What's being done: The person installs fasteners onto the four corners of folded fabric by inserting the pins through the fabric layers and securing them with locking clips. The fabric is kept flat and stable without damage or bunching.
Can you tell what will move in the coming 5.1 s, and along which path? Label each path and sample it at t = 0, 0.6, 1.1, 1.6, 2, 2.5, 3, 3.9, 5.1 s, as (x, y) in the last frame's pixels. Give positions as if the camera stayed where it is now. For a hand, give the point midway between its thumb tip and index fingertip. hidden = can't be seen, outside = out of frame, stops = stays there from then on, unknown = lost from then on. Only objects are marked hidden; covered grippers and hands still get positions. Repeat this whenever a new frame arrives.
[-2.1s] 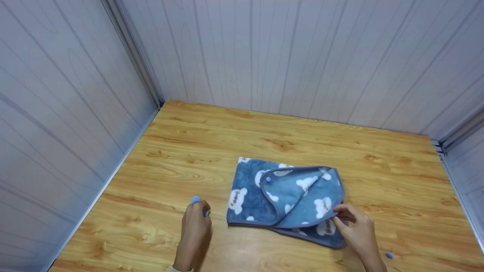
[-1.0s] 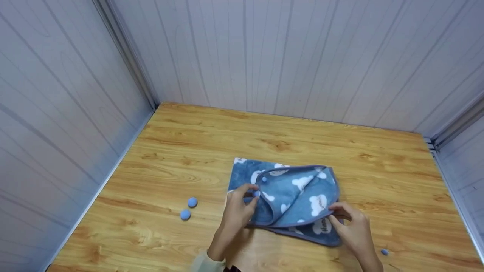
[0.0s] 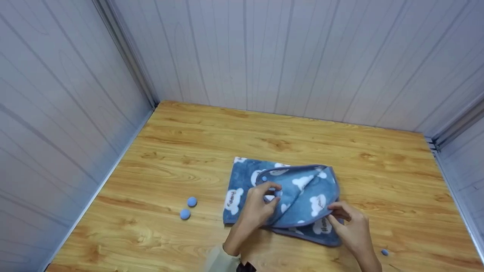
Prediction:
round blue locking clip: (278, 194) (288, 196) (295, 198) (307, 203) (310, 204) (311, 207) (313, 210) hidden hidden
left hand: (278, 192) (288, 193) (297, 197) (307, 201) (309, 202) (312, 204) (316, 209) (290, 186) (260, 179)

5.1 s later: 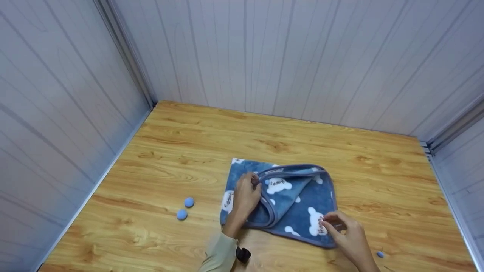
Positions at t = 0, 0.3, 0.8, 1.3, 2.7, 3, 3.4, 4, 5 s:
blue-headed fastener pin: (380, 254) (380, 254) hidden hidden (378, 253) (378, 253) (378, 253) (374, 248) (353, 229)
left hand: (258, 181) (275, 191) (311, 231) (317, 248) (324, 246) (323, 245) (321, 233) (316, 215) (302, 200)
right hand: (320, 219) (325, 220) (338, 223) (367, 237) (373, 252) (372, 252) (372, 251) (370, 247) (350, 227)

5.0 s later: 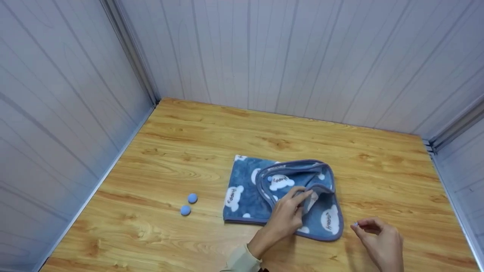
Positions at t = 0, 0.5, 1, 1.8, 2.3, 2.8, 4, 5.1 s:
blue-headed fastener pin: (355, 224) (342, 215) (330, 206) (319, 198) (316, 197) (314, 197) hidden hidden
left hand: (304, 196) (300, 192) (300, 192) (302, 193) (304, 194) (306, 195) (304, 207) (266, 196)
right hand: (353, 223) (340, 214) (329, 205) (318, 197) (314, 196) (313, 195) (316, 200) (319, 201)

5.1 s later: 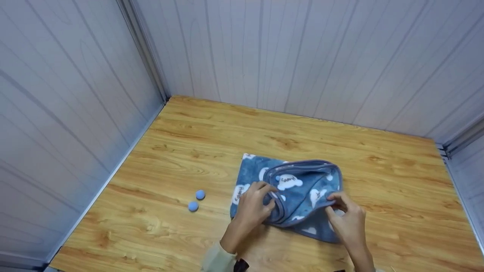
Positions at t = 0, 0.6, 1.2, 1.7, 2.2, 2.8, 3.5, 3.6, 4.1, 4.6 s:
round blue locking clip: (193, 206) (193, 206) (193, 206) (193, 206) (193, 206) (194, 205) (201, 205) (203, 204) (224, 195) (251, 192)
left hand: (273, 195) (260, 194) (239, 193) (223, 193) (206, 196) (195, 204) (202, 203) (205, 201) (226, 192) (251, 190)

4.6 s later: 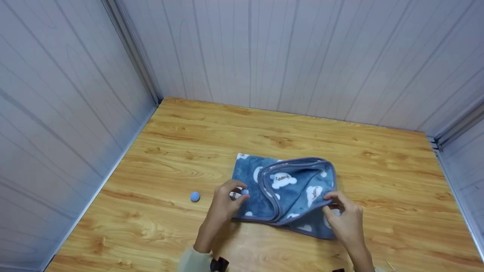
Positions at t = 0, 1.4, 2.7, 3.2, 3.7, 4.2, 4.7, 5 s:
round blue locking clip: (244, 192) (269, 189) (289, 193) (297, 194) (300, 196) (301, 198) (303, 199) (304, 200)
left hand: (245, 190) (270, 189) (289, 193) (297, 195) (300, 196) (302, 197) (304, 199) (306, 201)
right hand: (323, 201) (323, 202) (320, 202) (317, 203) (316, 203) stops

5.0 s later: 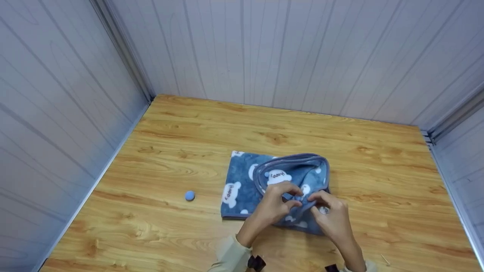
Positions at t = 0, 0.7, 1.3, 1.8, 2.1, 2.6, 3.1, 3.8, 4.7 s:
left hand: (301, 198) (304, 200) (274, 178) (253, 175) (253, 177) (258, 178) (292, 200) (315, 234) (317, 238)
right hand: (309, 202) (308, 199) (309, 176) (306, 193) (315, 202) (339, 208) (361, 231) (371, 246) (377, 255)

